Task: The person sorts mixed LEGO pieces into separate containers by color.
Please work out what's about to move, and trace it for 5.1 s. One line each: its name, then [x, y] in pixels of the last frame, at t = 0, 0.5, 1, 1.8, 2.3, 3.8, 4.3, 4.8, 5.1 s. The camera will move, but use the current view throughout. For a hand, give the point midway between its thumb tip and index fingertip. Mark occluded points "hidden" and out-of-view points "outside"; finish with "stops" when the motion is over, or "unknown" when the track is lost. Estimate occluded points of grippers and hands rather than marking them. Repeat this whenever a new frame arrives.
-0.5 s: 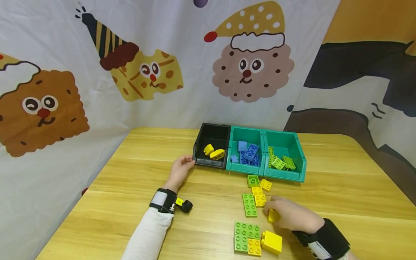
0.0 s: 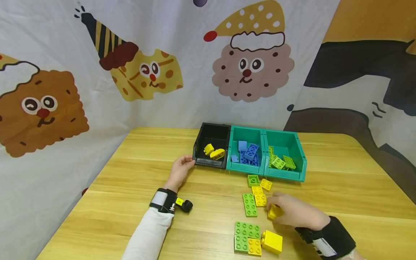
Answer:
small yellow brick: [274, 212] [274, 209] [277, 197] [248, 169] [226, 154] hidden hidden [219, 156] [219, 156]
right hand: [273, 220] [273, 217] [274, 201] [249, 168] [228, 154] [219, 159] [217, 161] [227, 174] [237, 183]

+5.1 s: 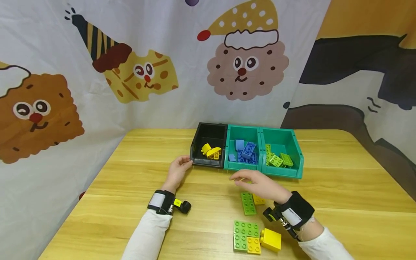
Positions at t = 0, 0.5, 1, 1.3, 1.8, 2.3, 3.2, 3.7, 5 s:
tall yellow brick: [271, 240] [271, 240] [271, 240] [271, 240] [268, 239] [266, 235] [266, 221] [251, 196] [208, 155]
right hand: [235, 182] [247, 191] [253, 216] [257, 227] [260, 241] [264, 242] [263, 228] [246, 198] [212, 156]

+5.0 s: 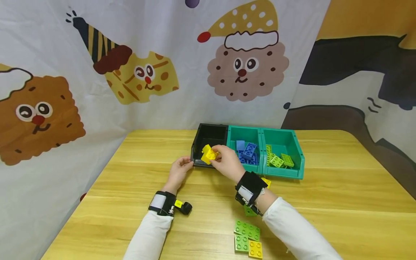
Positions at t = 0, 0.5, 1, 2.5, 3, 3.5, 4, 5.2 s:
right hand: [212, 157] [208, 152] [206, 156] [216, 175] [221, 188] [231, 198] [238, 209] [238, 246]

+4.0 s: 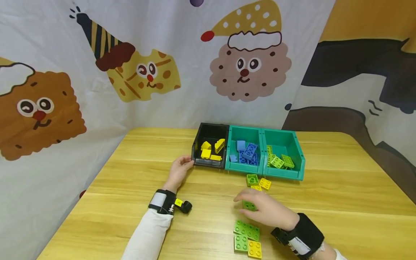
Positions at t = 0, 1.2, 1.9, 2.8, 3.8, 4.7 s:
green 2x2 brick: [241, 243] [240, 241] [239, 238] [235, 219] [281, 153] [273, 149]
right hand: [239, 209] [239, 246] [239, 243] [238, 223] [285, 155] [277, 148]

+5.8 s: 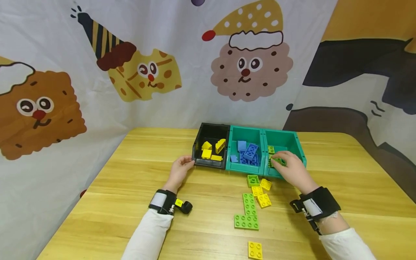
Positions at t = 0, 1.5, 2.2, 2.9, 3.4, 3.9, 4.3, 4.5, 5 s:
green 2x4 plate: [246, 222] [246, 222] [245, 223] [245, 225] [244, 225] [243, 221] [246, 215] [254, 204] [272, 183]
right hand: [275, 161] [244, 216] [241, 231] [242, 231] [241, 230] [241, 226] [243, 217] [249, 205] [268, 182]

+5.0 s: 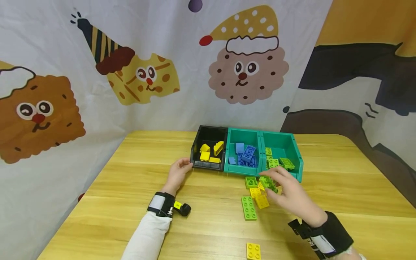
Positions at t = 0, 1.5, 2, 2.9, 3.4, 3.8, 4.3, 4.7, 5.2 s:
green 2x4 plate: [268, 183] [284, 163] stops
right hand: [265, 183] [288, 156] [282, 157] [279, 163] [280, 163] [280, 164] [279, 171] [278, 176] [261, 196]

